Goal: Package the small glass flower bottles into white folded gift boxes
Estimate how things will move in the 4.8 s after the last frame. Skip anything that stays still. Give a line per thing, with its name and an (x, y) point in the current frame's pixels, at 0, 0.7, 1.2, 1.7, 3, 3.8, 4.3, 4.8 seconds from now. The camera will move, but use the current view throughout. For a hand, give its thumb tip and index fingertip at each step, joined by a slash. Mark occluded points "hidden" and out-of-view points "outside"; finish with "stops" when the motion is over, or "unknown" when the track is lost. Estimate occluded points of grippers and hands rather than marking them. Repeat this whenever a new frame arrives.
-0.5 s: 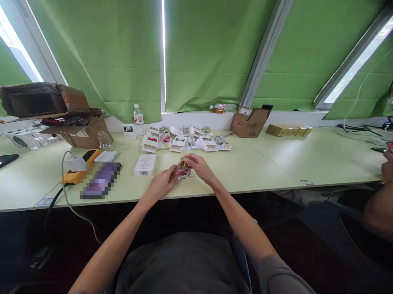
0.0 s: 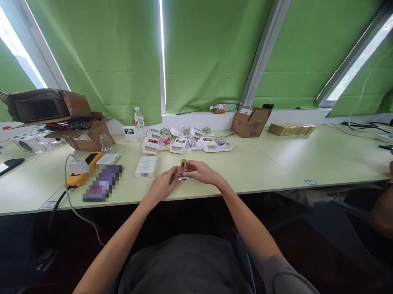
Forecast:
round glass flower bottle with gold cap: (183, 171) (193, 161) (199, 158) (199, 157) (202, 155) stops
white folded gift box with printed text: (147, 166) (147, 166) (149, 165) (156, 167) (173, 167) (175, 167) stops
left hand: (179, 178)/(180, 169) (166, 169)/(166, 163) (157, 169)/(147, 162) (158, 173)/(150, 161) (169, 168)/(167, 161) (171, 170)/(169, 160) (170, 168)/(165, 154) (171, 169)/(171, 159)
right hand: (184, 174)/(184, 173) (196, 164)/(193, 159) (203, 162)/(200, 155) (205, 151)/(206, 144) (181, 169)/(178, 167) (183, 167)/(179, 162) (183, 169)/(182, 166) (185, 165)/(187, 154)

